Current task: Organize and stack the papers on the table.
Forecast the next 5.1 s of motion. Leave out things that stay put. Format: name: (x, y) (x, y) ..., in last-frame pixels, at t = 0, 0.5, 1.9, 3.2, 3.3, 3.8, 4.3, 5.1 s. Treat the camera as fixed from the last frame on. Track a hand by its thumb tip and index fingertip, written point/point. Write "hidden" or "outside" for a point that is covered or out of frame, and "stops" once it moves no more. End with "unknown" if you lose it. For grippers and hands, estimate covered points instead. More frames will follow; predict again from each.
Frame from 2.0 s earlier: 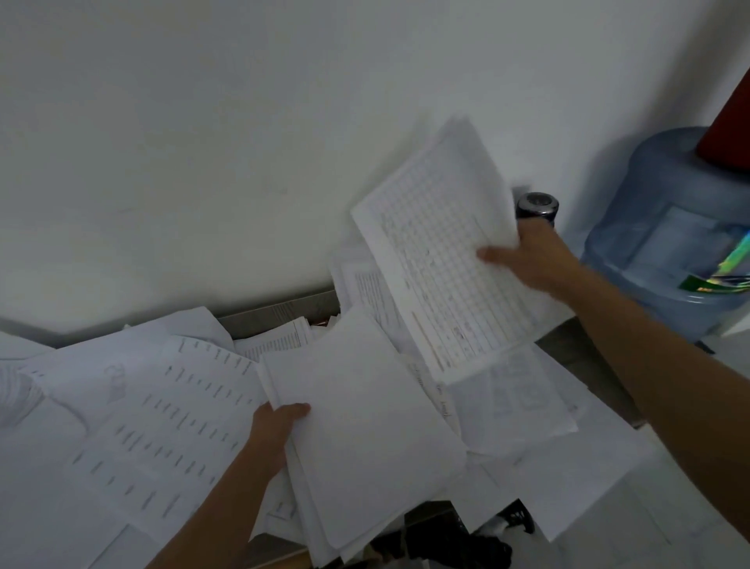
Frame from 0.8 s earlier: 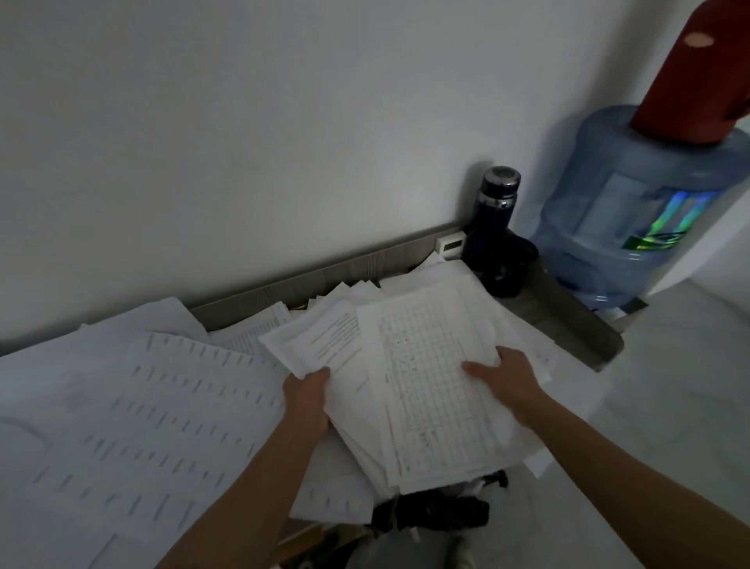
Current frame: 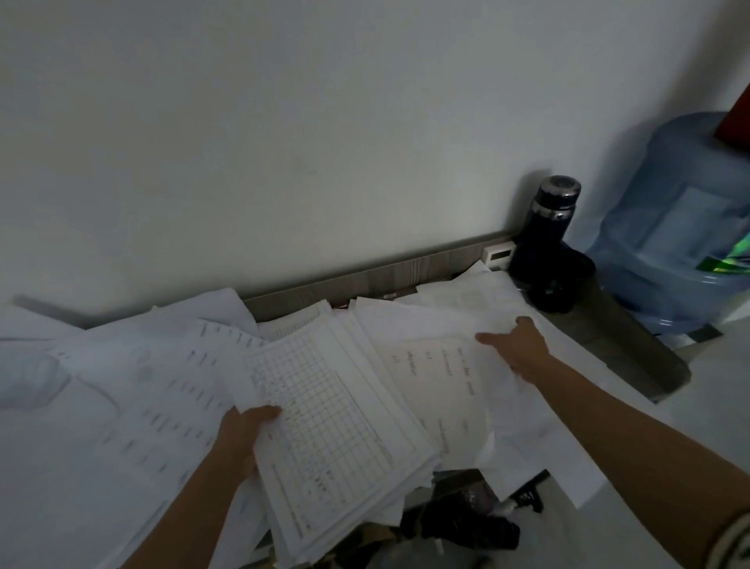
stack of white papers: (334, 434) (331, 431) (336, 453) (361, 436) (361, 436) (375, 429) (386, 434) (385, 430)
cream word sheet bunch: (436, 387) (437, 348) (332, 398) (350, 412) (350, 418) hidden hidden hidden
sheets with picture grid: (559, 347) (559, 347) (559, 347) (444, 243) (410, 290) (367, 409) (380, 409) (379, 414)
text sheets with small diagram: (587, 428) (587, 428) (587, 428) (587, 428) (587, 428) (587, 428) (521, 371) (503, 325)
left hand: (282, 413)/(275, 406) (282, 413)/(277, 407) (288, 413)/(280, 401) (308, 395)/(299, 391) (289, 375)/(293, 381) (330, 394)/(322, 381) (337, 399)/(323, 384) (339, 399)/(321, 385)
right hand: (473, 334)/(517, 323) (470, 283)/(474, 288) (434, 371)/(441, 361) (492, 247)/(503, 240) (459, 289)/(463, 283) (437, 357)/(451, 347) (514, 362)/(541, 348) (524, 294)/(528, 280)

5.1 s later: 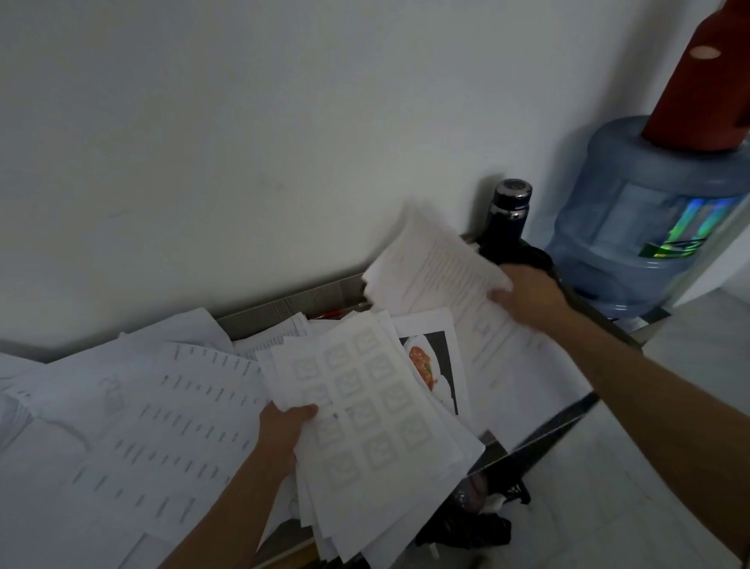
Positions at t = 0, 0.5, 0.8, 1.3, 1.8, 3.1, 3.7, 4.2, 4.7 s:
stack of white papers: (369, 434) (357, 469) (375, 432) (346, 250) (333, 320) (515, 323) (465, 351) (458, 325) (458, 325)
text sheets with small diagram: (469, 317) (393, 312) (353, 403) (330, 246) (315, 324) (518, 321) (464, 352) (456, 320) (456, 320)
sheet with food photo: (428, 366) (428, 366) (428, 366) (428, 366) (428, 366) (405, 369) (376, 404) (375, 387) (375, 387)
word list sheets: (176, 434) (176, 434) (176, 434) (176, 434) (176, 434) (176, 434) (176, 434) (176, 434) (201, 457)
left hand: (321, 407)/(303, 396) (279, 379)/(307, 383) (311, 389)/(312, 385) (284, 295)/(275, 258) (264, 307)/(247, 277) (453, 380)/(431, 345) (395, 432)/(385, 383) (309, 419)/(297, 405) outside/(114, 535)
right hand: (490, 289)/(493, 276) (450, 294)/(448, 285) (388, 389)/(398, 370) (385, 277)/(377, 258) (359, 303)/(353, 279) (531, 281)/(530, 277) (479, 310)/(484, 281) (406, 333)/(401, 313) (243, 424)/(276, 372)

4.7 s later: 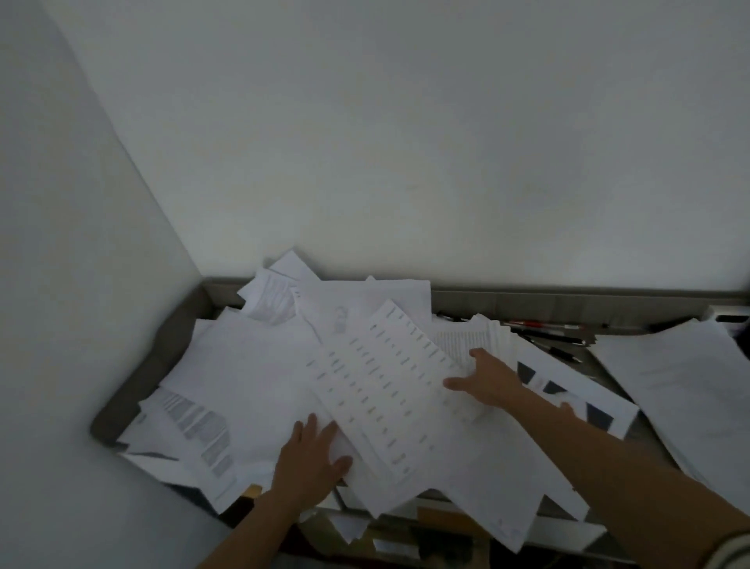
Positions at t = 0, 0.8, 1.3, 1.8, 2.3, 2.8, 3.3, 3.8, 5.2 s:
word list sheets: (393, 393) (361, 358) (330, 392) (326, 404) (327, 401) (323, 405) (327, 463) (331, 444) (353, 333)
white sheet with faint drawing: (357, 307) (357, 307) (357, 307) (357, 307) (362, 315) (321, 283) (323, 378) (335, 403) hidden
illustrated Q&A sheet: hidden hidden hidden hidden hidden (388, 356) (388, 356) (395, 353) (364, 335)
left hand: (348, 452)/(331, 415) (313, 428)/(313, 411) (294, 396)/(286, 403) (301, 414)/(303, 413) (303, 399)/(301, 402) (292, 400)/(299, 403) (301, 398)/(303, 403) (298, 411)/(298, 415) (329, 320)/(325, 290)
right hand: (441, 381)/(471, 354) (424, 365)/(423, 360) (357, 388)/(368, 383) (411, 319)/(430, 317) (390, 321)/(402, 323) (376, 303)/(360, 287) (351, 434)/(353, 415) (401, 354)/(409, 359) (417, 317)/(409, 290)

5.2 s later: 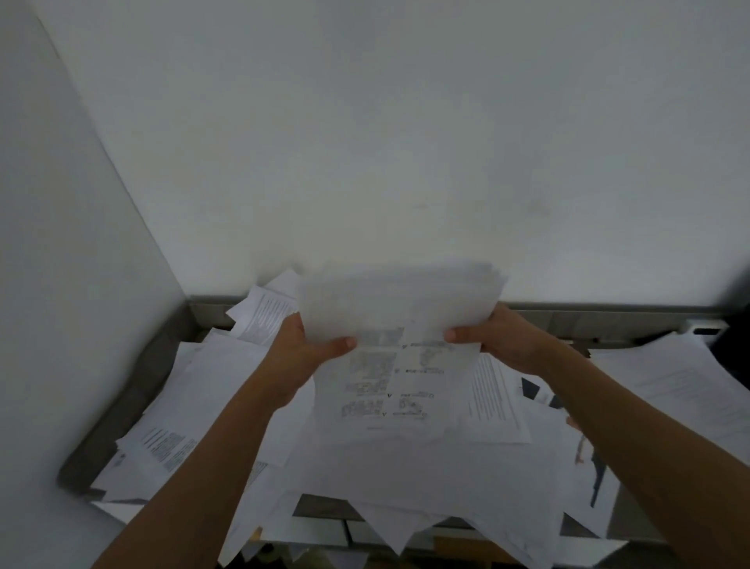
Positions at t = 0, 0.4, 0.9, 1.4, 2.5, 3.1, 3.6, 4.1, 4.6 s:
word list sheets: (393, 358) (390, 372) (494, 341) (737, 416) (739, 438) hidden hidden hidden hidden
illustrated Q&A sheet: (393, 358) (390, 373) (491, 342) (725, 404) (706, 418) stops
bunch of dense text pages: (498, 399) (498, 399) (498, 399) (498, 399) (498, 399) (468, 369) (480, 331) (524, 257) (437, 313)
left hand: (360, 343)/(351, 311) (360, 354)/(354, 326) (453, 320)/(449, 303) (651, 404)/(636, 380) (535, 379)/(532, 372) (422, 433)/(396, 398) (392, 433)/(372, 401) (441, 356)/(428, 354) (406, 339)/(395, 310)
right hand: (447, 339)/(434, 310) (428, 349)/(421, 325) (540, 341)/(531, 337) (749, 391)/(740, 382) (653, 382)/(646, 368) (490, 364)/(493, 364) (550, 323)/(555, 338) (611, 286)/(616, 280) (506, 398)/(498, 377)

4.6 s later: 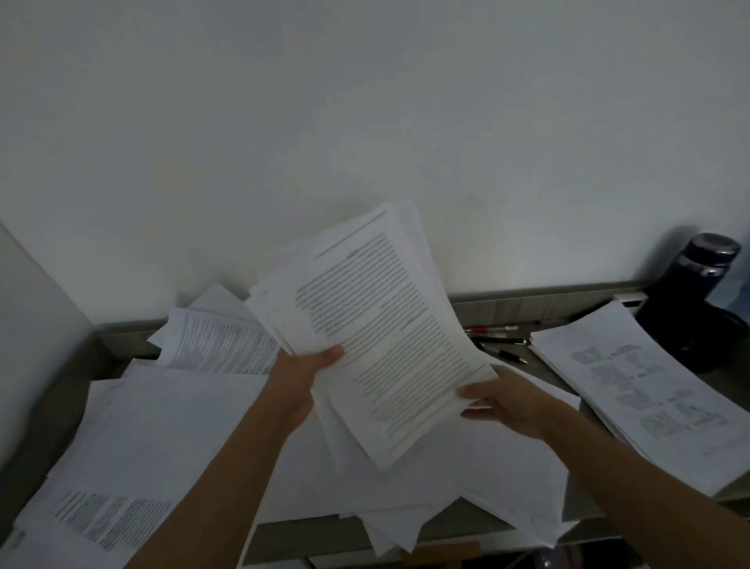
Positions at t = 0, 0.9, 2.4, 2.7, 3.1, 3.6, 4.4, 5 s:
bunch of dense text pages: (375, 328) (371, 383) (349, 457) (343, 483) (359, 474) (362, 473) (377, 469) (368, 315)
blank white sheet: (340, 475) (340, 475) (415, 316) (372, 414) (365, 443) (370, 454) hidden hidden
bunch of blank white sheets: (516, 463) (516, 463) (516, 463) (516, 463) (516, 463) (492, 417) (377, 457) (367, 318)
left hand: (349, 354)/(335, 321) (326, 344)/(324, 319) (316, 458)/(308, 448) (296, 430)/(309, 427) (328, 450)/(320, 442) (329, 455)/(324, 448) (324, 433)/(328, 430) (327, 348)/(320, 307)
right hand: (458, 400)/(449, 377) (402, 346)/(392, 318) (474, 310)/(476, 306) (433, 422)/(447, 410) (475, 376)/(496, 365) (482, 378)/(485, 366) (414, 428)/(415, 420) (421, 323)/(412, 297)

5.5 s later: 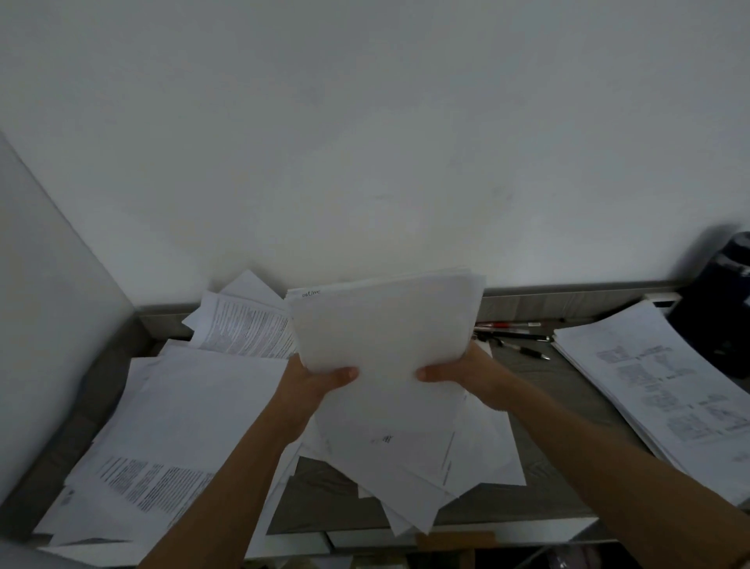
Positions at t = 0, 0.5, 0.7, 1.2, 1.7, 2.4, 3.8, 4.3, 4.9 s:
bunch of dense text pages: (387, 370) (495, 333) (609, 366) (722, 382) (574, 343) stops
bunch of blank white sheets: (387, 370) (505, 330) (623, 362) (730, 380) (574, 343) stops
loose plain white sheets: (199, 411) (199, 411) (199, 411) (199, 411) (199, 411) (199, 411) (258, 450) (387, 404) (407, 412)
printed text sheet: (244, 328) (244, 328) (244, 328) (244, 328) (244, 328) (244, 328) (244, 328) (285, 347) (303, 361)
left hand: (362, 371)/(352, 341) (450, 335)/(439, 320) (537, 352)/(528, 344) (632, 391)/(621, 378) (545, 363)/(546, 357) (227, 428)/(217, 420) (186, 449)/(161, 442) (229, 416)/(220, 409) (267, 388)/(228, 376)
right hand: (419, 379)/(414, 347) (549, 320)/(537, 325) (648, 333)/(638, 336) (729, 366)/(727, 371) (644, 348)/(640, 334) (350, 371)/(354, 358) (254, 412)/(264, 404) (389, 361)/(378, 347) (426, 370)/(418, 370)

